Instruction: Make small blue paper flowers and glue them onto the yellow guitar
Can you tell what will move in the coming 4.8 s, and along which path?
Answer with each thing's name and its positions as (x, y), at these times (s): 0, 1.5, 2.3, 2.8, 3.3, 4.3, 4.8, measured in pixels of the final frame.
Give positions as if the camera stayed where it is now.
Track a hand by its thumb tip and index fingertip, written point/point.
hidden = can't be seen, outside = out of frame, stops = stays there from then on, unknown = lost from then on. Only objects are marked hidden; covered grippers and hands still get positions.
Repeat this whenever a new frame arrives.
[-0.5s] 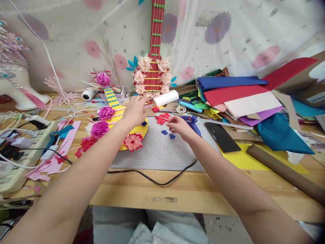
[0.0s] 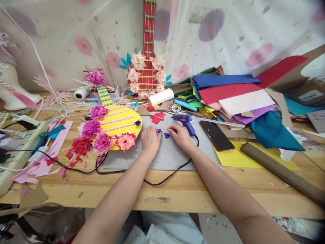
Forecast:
blue hot glue gun: (185, 121) (185, 121) (185, 121) (184, 122) (177, 128) (177, 127) (188, 116)
left hand: (160, 133)/(157, 133) (160, 134)/(159, 127) (160, 130)/(156, 129) (156, 130)/(149, 127) (155, 130)/(149, 127) (156, 130)/(149, 128) (159, 131)/(155, 127)
right hand: (169, 130)/(167, 132) (162, 131)/(161, 130) (190, 129)/(195, 130) (177, 127)/(178, 130) (172, 133)/(174, 134) (173, 132)/(174, 134) (182, 118)/(185, 122)

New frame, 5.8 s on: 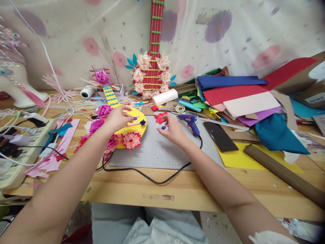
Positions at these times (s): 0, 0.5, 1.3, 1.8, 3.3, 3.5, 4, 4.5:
small blue paper petal: (135, 119) (130, 118) (144, 122) hidden (149, 118) (147, 119) (145, 121) (144, 122)
left hand: (136, 121)/(133, 111) (130, 121)/(127, 112) (142, 122)/(147, 110) (144, 120)/(152, 108) (140, 127)/(145, 124) (139, 129)/(145, 126) (136, 128)/(143, 127) (135, 128)/(142, 127)
right hand: (158, 128)/(161, 119) (144, 125)/(141, 111) (150, 119)/(153, 115) (150, 125)/(149, 117) (151, 119)/(156, 116) (149, 119)/(153, 117) (146, 121)/(150, 118) (146, 122)/(150, 119)

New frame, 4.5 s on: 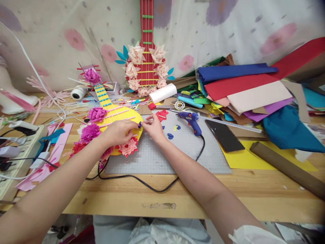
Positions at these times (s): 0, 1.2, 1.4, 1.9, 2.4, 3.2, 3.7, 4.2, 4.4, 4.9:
small blue paper petal: hidden hidden hidden (170, 136) (171, 135) (170, 135) (171, 132) (168, 130) stops
left hand: (130, 132)/(139, 129) (126, 124)/(134, 123) (134, 118)/(141, 118) (161, 130)/(163, 127) (160, 137)/(166, 131) (168, 138)/(169, 129) (165, 136)/(166, 127) (169, 134)/(162, 127) (167, 134)/(160, 127) (168, 133)/(158, 127)
right hand: (142, 123)/(147, 120) (153, 120)/(156, 115) (167, 120)/(169, 116) (181, 133)/(180, 135) (174, 136)/(171, 132) (173, 135)/(172, 132) (173, 132)/(175, 129) (170, 133)/(174, 127) (169, 135)/(172, 128) (168, 132)/(172, 128)

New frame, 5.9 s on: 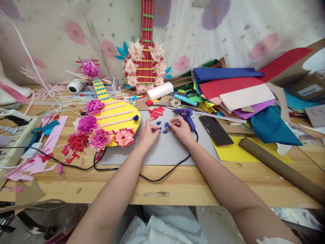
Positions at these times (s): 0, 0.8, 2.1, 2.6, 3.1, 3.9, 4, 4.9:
blue hot glue gun: (186, 115) (186, 115) (186, 115) (186, 115) (186, 114) (180, 123) stops
small blue paper petal: (167, 125) (167, 127) (164, 127) (159, 126) stops
left hand: (159, 130)/(155, 119) (163, 135)/(169, 120) (166, 128)/(161, 124) (160, 126)/(156, 123) (159, 126)/(154, 120) (157, 126)/(149, 122) stops
right hand: (168, 124)/(171, 122) (169, 129)/(169, 125) (165, 126)/(170, 123) (168, 129)/(166, 124) (186, 118)/(193, 120) (174, 128)/(177, 130) stops

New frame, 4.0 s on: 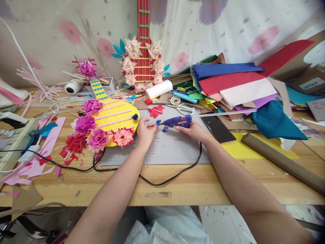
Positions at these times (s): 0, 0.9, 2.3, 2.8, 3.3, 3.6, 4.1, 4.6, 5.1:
blue hot glue gun: (180, 121) (180, 121) (185, 112) stops
small blue paper petal: (158, 124) (158, 124) (149, 110) (148, 121) (143, 124) (139, 122) (138, 120) stops
left hand: (158, 125)/(149, 121) (158, 126)/(150, 121) (151, 112)/(145, 111) (148, 124)/(143, 122) (124, 116)/(114, 109) (117, 111)/(110, 102) (126, 118)/(124, 105) (137, 122)/(135, 104) (136, 120)/(140, 103)
right hand: (174, 127)/(177, 128) (175, 127)/(178, 129) (178, 121)/(187, 124) (147, 122)/(151, 122) (143, 124)/(147, 119) (140, 122)/(143, 116) (134, 121)/(142, 116) (140, 117)/(143, 114) (140, 117)/(143, 114)

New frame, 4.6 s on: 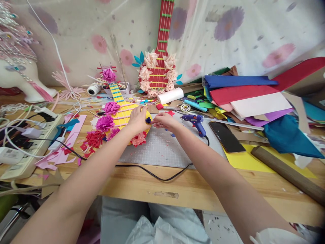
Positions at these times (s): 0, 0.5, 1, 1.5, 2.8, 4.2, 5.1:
left hand: (149, 125)/(148, 108) (148, 123)/(153, 107) (145, 117)/(151, 102) (171, 125)/(174, 121) (169, 127)/(166, 124) (172, 132)/(167, 125) (168, 129)/(161, 125)
right hand: (152, 120)/(155, 118) (152, 120)/(155, 118) (158, 116)/(161, 113) (180, 130)/(180, 130) (174, 129)/(175, 124) (173, 129)/(177, 125) unknown

